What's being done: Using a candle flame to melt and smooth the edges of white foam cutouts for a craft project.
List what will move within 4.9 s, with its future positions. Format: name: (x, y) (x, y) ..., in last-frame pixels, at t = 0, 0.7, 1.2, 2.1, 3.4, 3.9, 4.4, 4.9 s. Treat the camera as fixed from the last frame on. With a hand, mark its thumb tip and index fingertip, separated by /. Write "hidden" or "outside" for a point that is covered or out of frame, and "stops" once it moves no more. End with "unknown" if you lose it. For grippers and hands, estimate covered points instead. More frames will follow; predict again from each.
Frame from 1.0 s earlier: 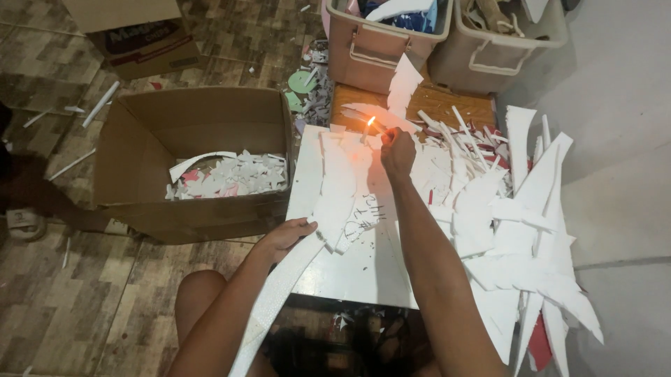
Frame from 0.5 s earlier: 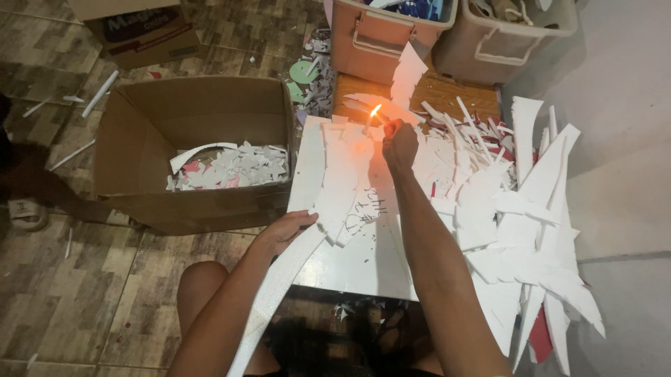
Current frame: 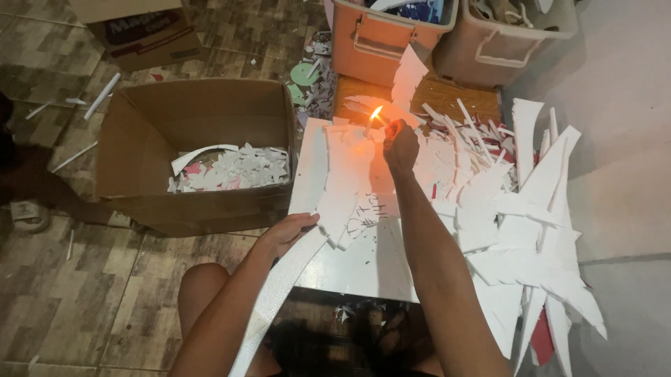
small thin glue stick: (383, 121) (383, 121) (380, 178) (335, 229) (322, 232) (327, 239) hidden hidden
left hand: (316, 213)/(304, 215) (317, 214)/(307, 213) (321, 212)/(310, 212) (317, 213)/(317, 213) stops
right hand: (387, 128)/(391, 131) (386, 127)/(391, 128) (389, 183)/(388, 186) (347, 228)/(344, 227) (332, 234)/(329, 234) (337, 244)/(337, 245) (338, 237)/(340, 236) (346, 206)/(348, 204)

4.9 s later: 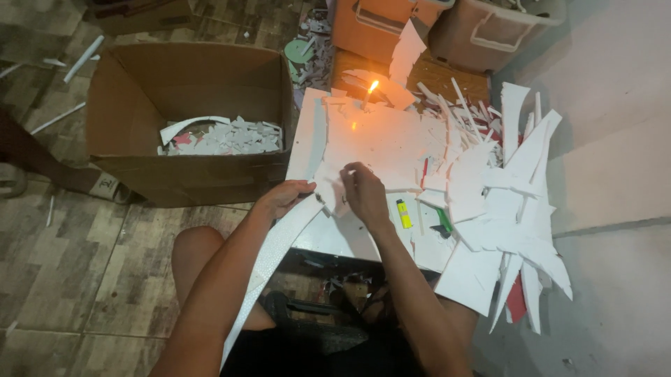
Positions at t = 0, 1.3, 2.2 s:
left hand: (313, 185)/(313, 186) (314, 211)/(310, 206) (329, 199)/(310, 194)
right hand: (345, 170)/(346, 170) (344, 201)/(349, 211) (345, 203)/(349, 210)

